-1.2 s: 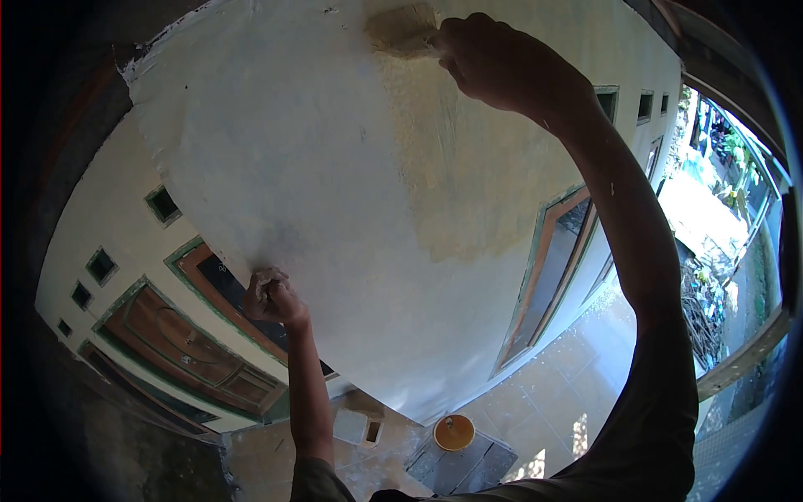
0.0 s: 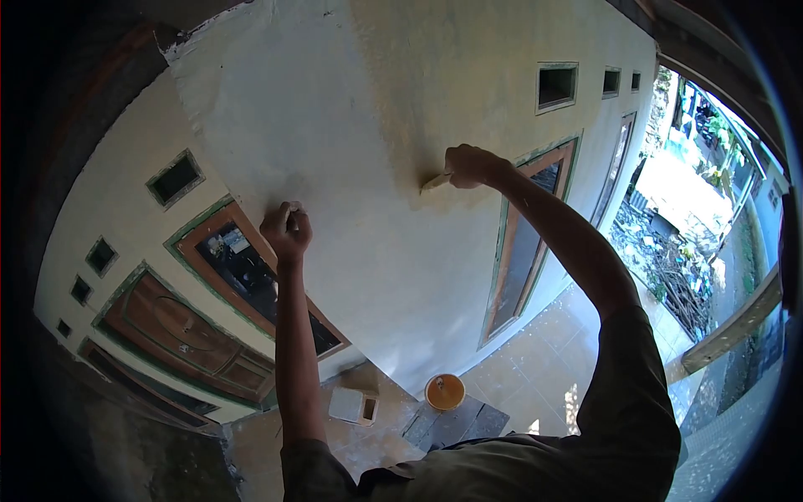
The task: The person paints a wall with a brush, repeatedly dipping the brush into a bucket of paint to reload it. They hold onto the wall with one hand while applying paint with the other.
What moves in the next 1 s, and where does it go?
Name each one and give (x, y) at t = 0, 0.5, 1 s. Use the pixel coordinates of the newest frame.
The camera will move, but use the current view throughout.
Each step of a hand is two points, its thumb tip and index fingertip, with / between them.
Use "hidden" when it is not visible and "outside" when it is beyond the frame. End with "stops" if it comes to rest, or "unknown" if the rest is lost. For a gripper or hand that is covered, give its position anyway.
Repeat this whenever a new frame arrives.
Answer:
paint brush: (432, 184) outside hidden
right hand: (458, 178)/(453, 169) outside unknown

